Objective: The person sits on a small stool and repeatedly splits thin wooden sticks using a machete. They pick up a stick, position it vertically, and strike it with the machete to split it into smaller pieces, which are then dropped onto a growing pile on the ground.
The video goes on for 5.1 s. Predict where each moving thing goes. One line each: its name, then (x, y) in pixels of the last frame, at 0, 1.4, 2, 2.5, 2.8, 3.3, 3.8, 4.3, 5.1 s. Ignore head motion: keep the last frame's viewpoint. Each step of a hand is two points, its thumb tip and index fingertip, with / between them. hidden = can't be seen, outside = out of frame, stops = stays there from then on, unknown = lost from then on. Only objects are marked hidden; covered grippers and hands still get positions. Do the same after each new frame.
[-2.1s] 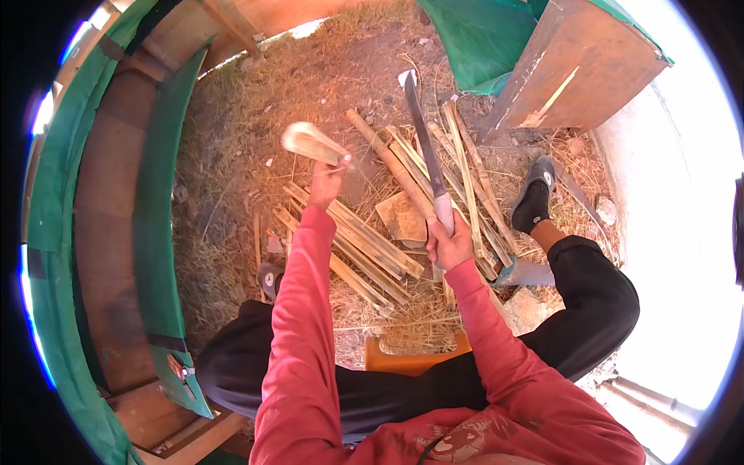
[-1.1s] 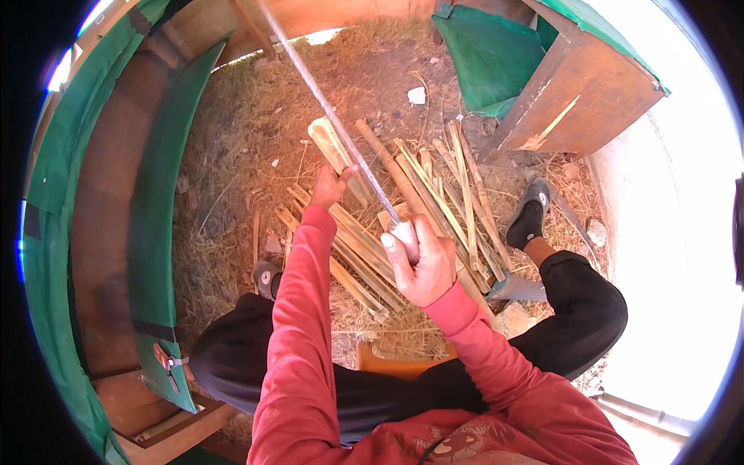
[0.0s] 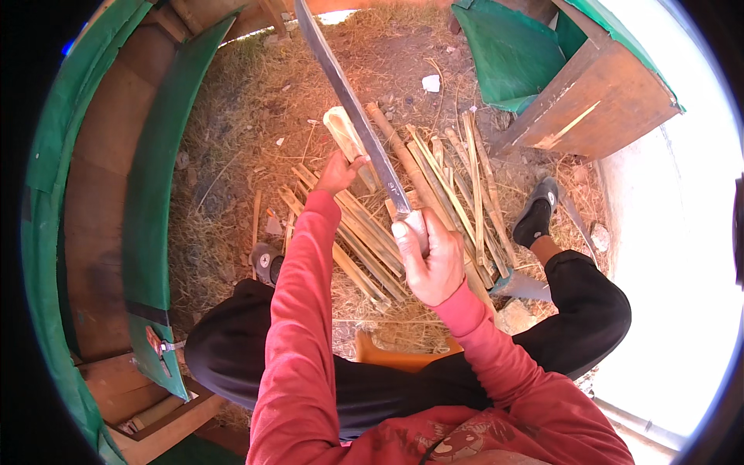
machete: (363, 128) (337, 143) (301, 152) (332, 150) (349, 155) (329, 146) (355, 192) (361, 187) (372, 190)
long round bamboo pole: (432, 200) (432, 200) (436, 200) (610, 96) (460, 143) (666, 106) (488, 193) (464, 145) (450, 188)
split bamboo stick: (351, 145) (351, 153) (338, 157) (351, 154) (365, 146) (348, 147) (346, 157) (356, 139) (368, 128)
left hand: (367, 157)/(362, 152) (325, 181)/(359, 183) (336, 208)/(331, 202) (354, 205)/(357, 212) (342, 192)/(378, 205) (348, 191)/(346, 213) (373, 230)/(372, 253) (373, 198)/(372, 219) (377, 205)/(373, 223)
right hand: (396, 227)/(409, 231) (372, 224)/(383, 206) (460, 281)/(479, 264) (552, 141)/(557, 132) (528, 232)/(535, 224) (681, 47)/(667, 34) (529, 265)/(532, 261) (488, 214)/(495, 197) (469, 250)/(484, 242)

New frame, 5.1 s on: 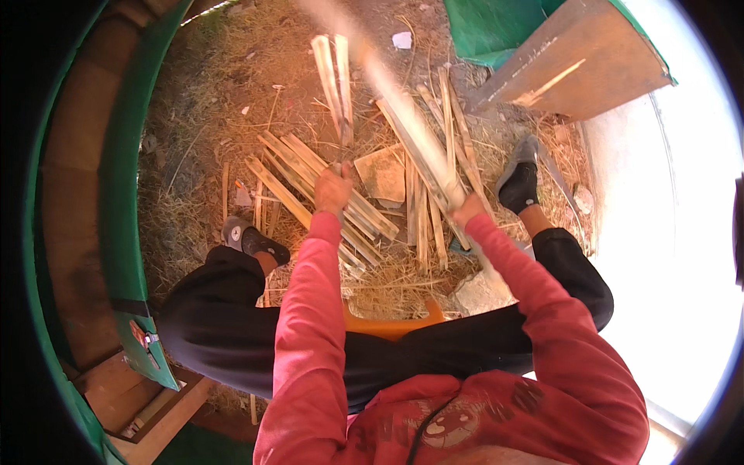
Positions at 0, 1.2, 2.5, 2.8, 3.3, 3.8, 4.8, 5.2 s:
machete: (342, 151) (344, 175) (344, 175) (344, 175) (357, 169) (393, 121) (333, 167) (317, 128)
long round bamboo pole: (424, 145) (427, 174) stops
split bamboo stick: (336, 87) (391, 134) (426, 133) (429, 144) (429, 144) hidden hidden hidden
split bamboo stick: hidden hidden (293, 201) (295, 201) (303, 215) (269, 198) (247, 210) (261, 216)
split bamboo stick: hidden hidden hidden hidden (311, 172) (292, 154) (278, 191) (318, 165)
left hand: (346, 165)/(343, 185) (227, 119)/(206, 133) (328, 198)/(309, 198) (335, 210)/(317, 213) (295, 209)/(302, 210) (279, 208)/(275, 222) (246, 223)/(259, 229) (264, 231)/(276, 241)
right hand: (446, 210)/(463, 201) (411, 118)/(413, 122) (447, 178)/(466, 166) (351, 222)/(367, 219) (351, 210)/(348, 213) (387, 169)/(391, 166) (387, 221)/(392, 202) (379, 133)/(384, 135)

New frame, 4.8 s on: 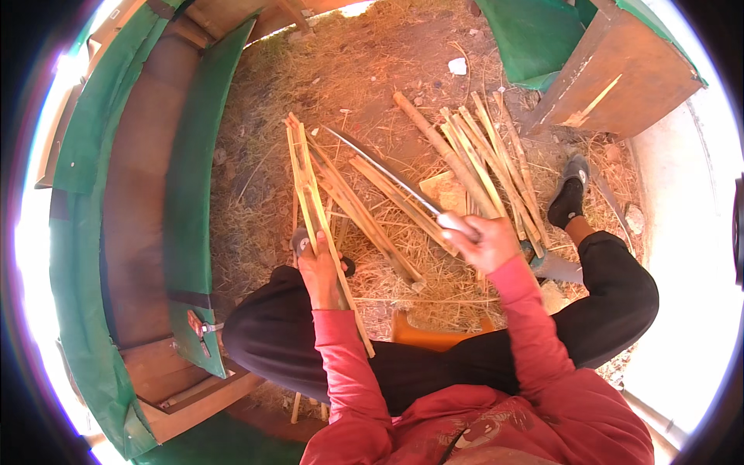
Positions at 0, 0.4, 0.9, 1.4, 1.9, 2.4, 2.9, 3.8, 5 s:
machete: (401, 186) (386, 151) (410, 119) (448, 130) (419, 122) (410, 124) (400, 132) (358, 118) (387, 144)
long round bamboo pole: (467, 180) (467, 180) (467, 180) (467, 180) (467, 180) (467, 180) (467, 180) (507, 100) (516, 150)
split bamboo stick: (320, 221) (333, 227) (303, 190) (387, 106) (397, 117) (403, 122) (416, 129) (395, 125) (397, 124)
split bamboo stick: (355, 203) (371, 177) stops
left hand: (319, 232)/(330, 239) (336, 240)/(346, 250) (326, 202)/(328, 200) (392, 95)/(394, 98) (409, 120)/(413, 121) (415, 129)/(417, 123) (392, 196)/(415, 192) (377, 191)/(376, 192) (386, 179)/(389, 188)
right hand: (448, 236)/(453, 220) (441, 157)/(446, 159) (436, 176)/(445, 171) (479, 224)/(490, 216) (442, 226)/(461, 224) (438, 212)/(459, 214) (426, 221)/(436, 216) (520, 194)/(530, 179) (549, 229)/(551, 220)

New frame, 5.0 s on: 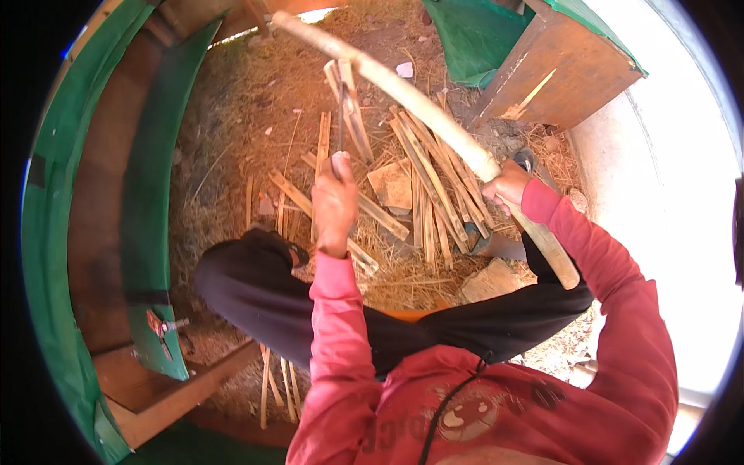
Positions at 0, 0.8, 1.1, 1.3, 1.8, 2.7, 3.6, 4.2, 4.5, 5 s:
machete: (341, 130) (328, 148) (315, 137) (320, 138) (325, 148) (354, 153) (368, 185) (379, 180) stops
long round bamboo pole: (453, 134) (443, 140) (524, 49) (445, 113) (491, 63) (447, 132) (419, 164) (408, 167) (400, 159) (429, 161)
split bamboo stick: (351, 110) (335, 126) (324, 121) (329, 118) (324, 118) (343, 108) (351, 132) (393, 179) (393, 179) (398, 185)
thin bamboo strip: hidden hidden hidden hidden hidden hidden (317, 157) (317, 157) (333, 232) (280, 160)
left hand: (341, 157)/(343, 169) (335, 157)/(342, 178) (321, 158)/(331, 188) (327, 164)/(337, 197) (334, 164)/(345, 195) (357, 171)/(360, 200) (365, 198)/(367, 220) (359, 213)/(349, 216) (332, 255)/(320, 255) (290, 183)/(292, 189)
right hand: (487, 197)/(489, 192) (474, 185)/(480, 184) (508, 3)/outside (462, 151)/(465, 149) (473, 36)/(461, 27) (460, 162)/(466, 155) (460, 227)/(467, 223) (413, 235)/(436, 226) (414, 241)/(429, 234) (406, 240)/(413, 229)

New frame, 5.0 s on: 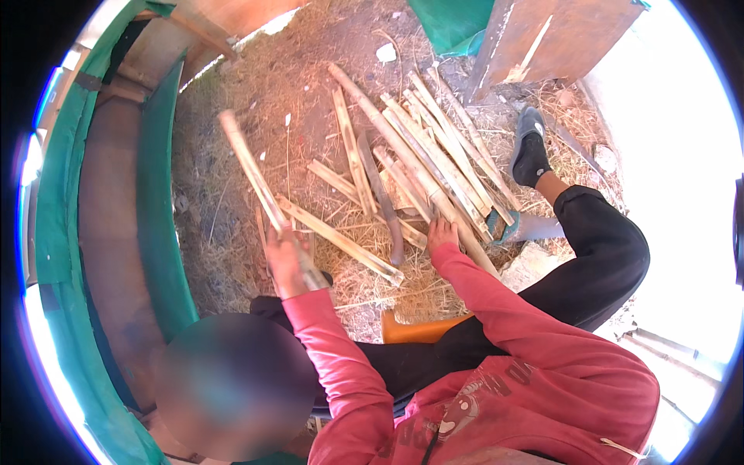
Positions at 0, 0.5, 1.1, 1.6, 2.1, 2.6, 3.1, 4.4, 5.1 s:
machete: (382, 198) (382, 198) (382, 198) (382, 198) (382, 198) (384, 197) (410, 100) (276, 117) (294, 144)
split bamboo stick: (405, 186) (398, 192) (427, 147) (418, 143) (418, 143) (418, 143) hidden hidden hidden
thin bamboo strip: (267, 200) (407, 146) (433, 143) hidden hidden hidden hidden hidden hidden
split bamboo stick: (353, 151) (353, 151) (345, 150) (350, 153) (328, 185) (273, 129) (320, 124) (331, 130) (330, 138)
left hand: (286, 221)/(290, 225) (427, 150)/(415, 156) (365, 204)/(352, 204) (394, 237)/(385, 233) (319, 151)/(314, 151) (280, 117)/(285, 120) (327, 116)/(330, 119) (343, 134)/(347, 133) (296, 186)/(322, 182)
right hand: (430, 236)/(435, 222) (437, 242)/(439, 233) (451, 192)/(458, 176) (378, 223)/(382, 208) (381, 240)/(383, 229) (402, 241)/(409, 233) (430, 191)/(433, 184) (359, 213)/(376, 190) (349, 209)/(360, 201)

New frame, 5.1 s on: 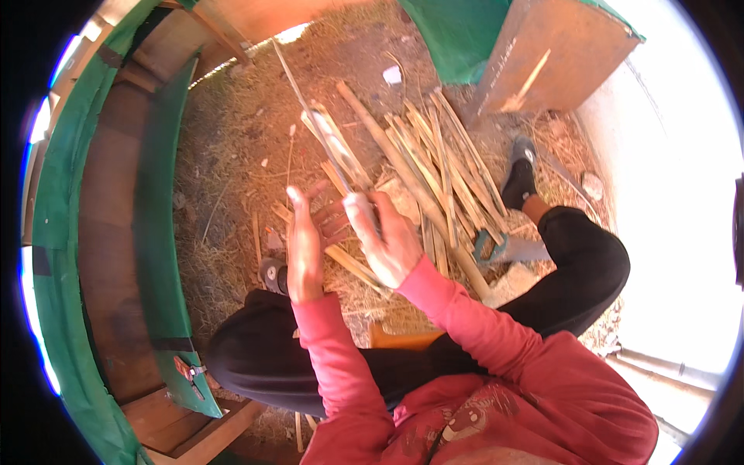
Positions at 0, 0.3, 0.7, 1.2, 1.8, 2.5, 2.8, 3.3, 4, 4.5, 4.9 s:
machete: (322, 137) (292, 147) (268, 170) (249, 163) (309, 168) (353, 196) (332, 193) (341, 199) (363, 218) (354, 211) (369, 223)
long round bamboo pole: (418, 188) (418, 188) (420, 202) (430, 126) (454, 135) (464, 199) (539, 84) (445, 188) (421, 186) (414, 138) (420, 163)
split bamboo stick: (337, 145) (325, 153) (314, 165) (306, 156) (331, 144) (351, 153) (323, 150) (315, 156) (348, 161) (415, 222) (398, 212)
thin bamboo strip: hidden hidden hidden hidden hidden hidden hidden hidden hidden (318, 266) (350, 241)
left hand: (301, 188)/(323, 188) (304, 212)/(312, 210) (281, 226)/(295, 233) (283, 207)/(301, 218) (329, 209)/(340, 229) (348, 212)/(359, 244) (339, 210)/(353, 240) (347, 217)/(359, 244) (358, 217)/(365, 236) (358, 225)/(354, 239) (352, 263)/(336, 261)
right hand: (351, 211)/(360, 206) (401, 194)/(405, 184) (441, 236)/(453, 223) (445, 202)/(446, 190) (532, 234)/(531, 222) (499, 242)/(508, 243) (510, 124)/(513, 119) (472, 236)/(477, 236) (469, 224)/(478, 207) (458, 213)/(469, 191) (436, 259)/(441, 248)

